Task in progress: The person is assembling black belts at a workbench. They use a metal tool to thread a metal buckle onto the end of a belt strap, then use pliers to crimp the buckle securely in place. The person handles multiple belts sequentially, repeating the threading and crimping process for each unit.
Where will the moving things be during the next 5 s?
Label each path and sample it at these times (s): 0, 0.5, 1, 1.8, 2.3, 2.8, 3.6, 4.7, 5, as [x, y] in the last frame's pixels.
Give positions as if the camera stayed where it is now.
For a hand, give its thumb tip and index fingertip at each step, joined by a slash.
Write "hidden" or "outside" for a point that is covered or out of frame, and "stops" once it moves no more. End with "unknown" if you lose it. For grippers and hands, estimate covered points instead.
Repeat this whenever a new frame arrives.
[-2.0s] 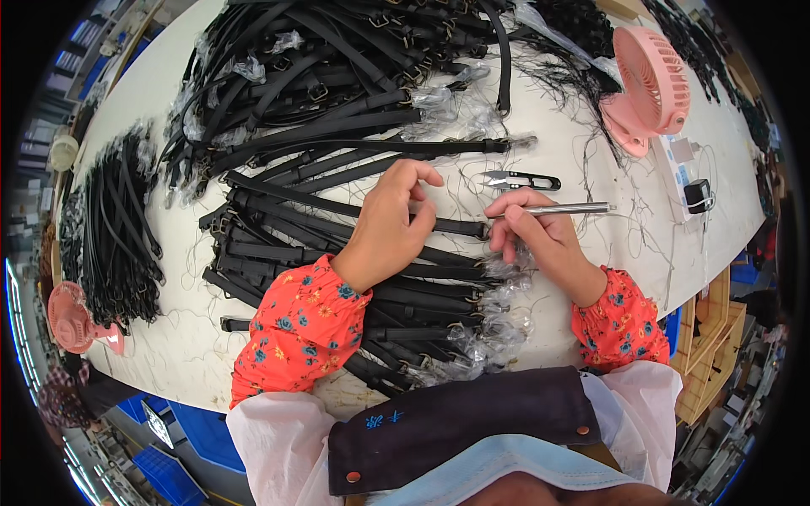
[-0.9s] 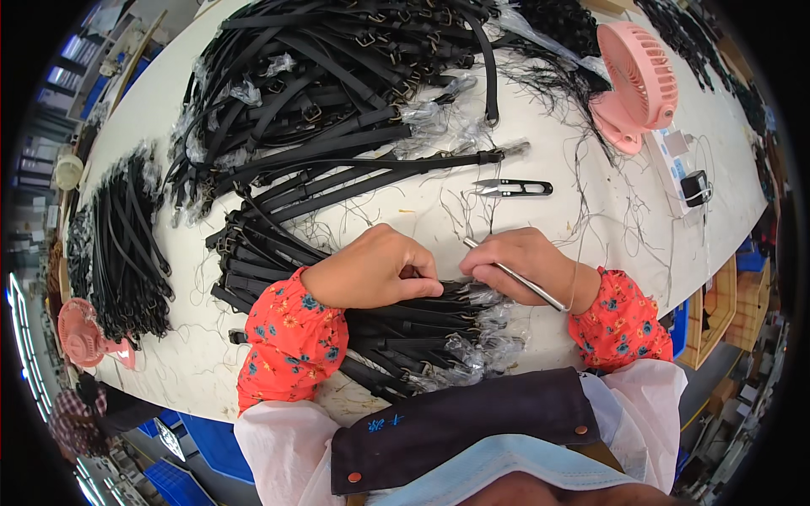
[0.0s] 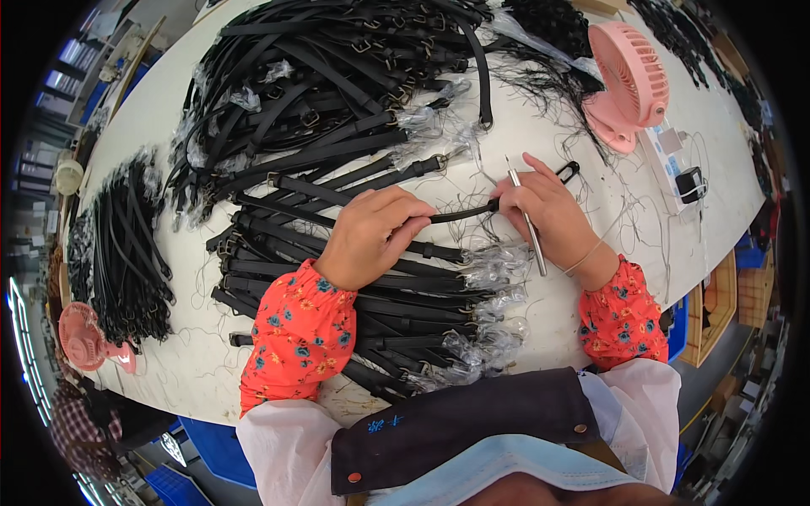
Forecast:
slim silver metal tool: [526, 216] [510, 234] [494, 245] [494, 234] [508, 223] [563, 203] [558, 188] [534, 204] [534, 205]
black belt strap with buckle: [361, 206] [363, 210] [349, 227] [350, 211] [362, 213] stops
black thread snips: [557, 181] [569, 195] stops
left hand: [420, 219]/[424, 211] [352, 187]/[348, 178] [434, 233]/[433, 223] [436, 241]/[443, 218] [444, 239]/[449, 215] [454, 245]/[463, 221] [459, 221]/[456, 216] [457, 213]/[455, 210] unknown
right hand: [513, 210]/[513, 203] [483, 226]/[480, 214] [468, 242]/[465, 227] [468, 230]/[461, 213] [488, 210]/[484, 193] [537, 180]/[506, 170] [522, 189]/[497, 195] [490, 218]/[479, 224] [490, 218]/[479, 226]

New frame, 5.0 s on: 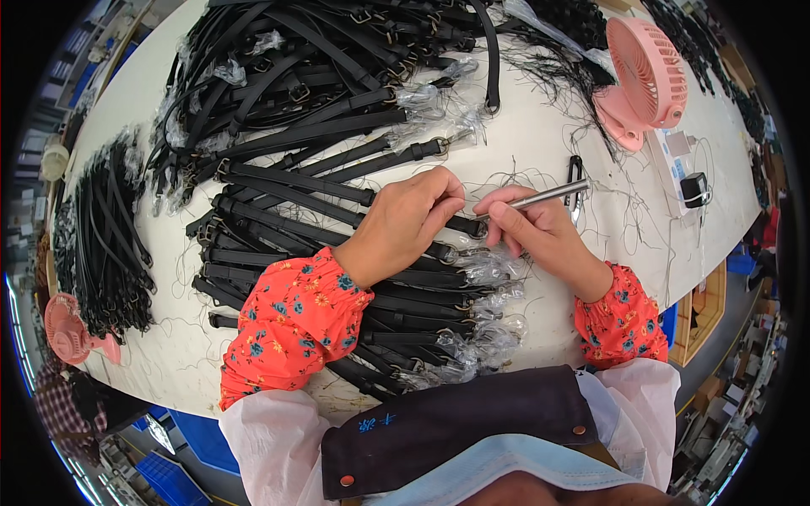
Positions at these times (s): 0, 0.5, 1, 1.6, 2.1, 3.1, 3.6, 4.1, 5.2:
slim silver metal tool: [539, 197] [539, 197] [538, 198] [536, 230] [536, 224] [538, 198] [533, 200] [534, 199] [559, 201]
right hand: [492, 209]/[478, 216] [492, 208]/[477, 218] [494, 207]/[478, 215] [496, 213]/[487, 193] [495, 208]/[483, 189] [496, 207]/[479, 216] [489, 208]/[473, 218] [490, 208]/[474, 219] [520, 192]/[493, 186]

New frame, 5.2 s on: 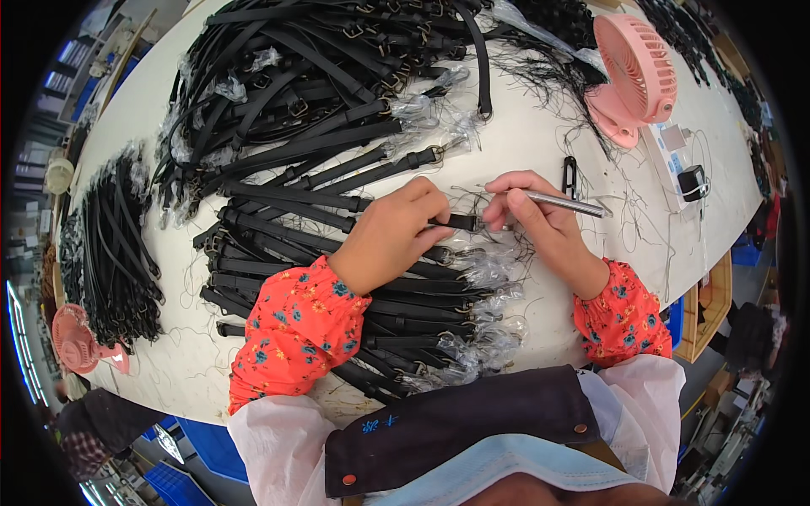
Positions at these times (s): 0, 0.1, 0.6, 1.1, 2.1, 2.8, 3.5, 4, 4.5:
slim silver metal tool: [553, 201] [554, 200] [543, 200] [532, 199] [536, 198] [520, 223] [515, 230] [532, 217] [526, 196]
left hand: [442, 236]/[440, 218] [447, 235]/[444, 213] [448, 228]/[445, 218] [448, 217]/[444, 208] [421, 192]/[419, 171] [453, 228]/[455, 205] [445, 231]/[449, 224] [445, 224]/[447, 218] [446, 224]/[449, 216]
right hand: [514, 195]/[488, 190] [515, 192]/[489, 188] [504, 203]/[483, 208] [495, 204]/[476, 212] [498, 201]/[477, 204] [488, 219]/[478, 198] [483, 222]/[476, 204] [501, 206]/[488, 189] [498, 203]/[477, 218]

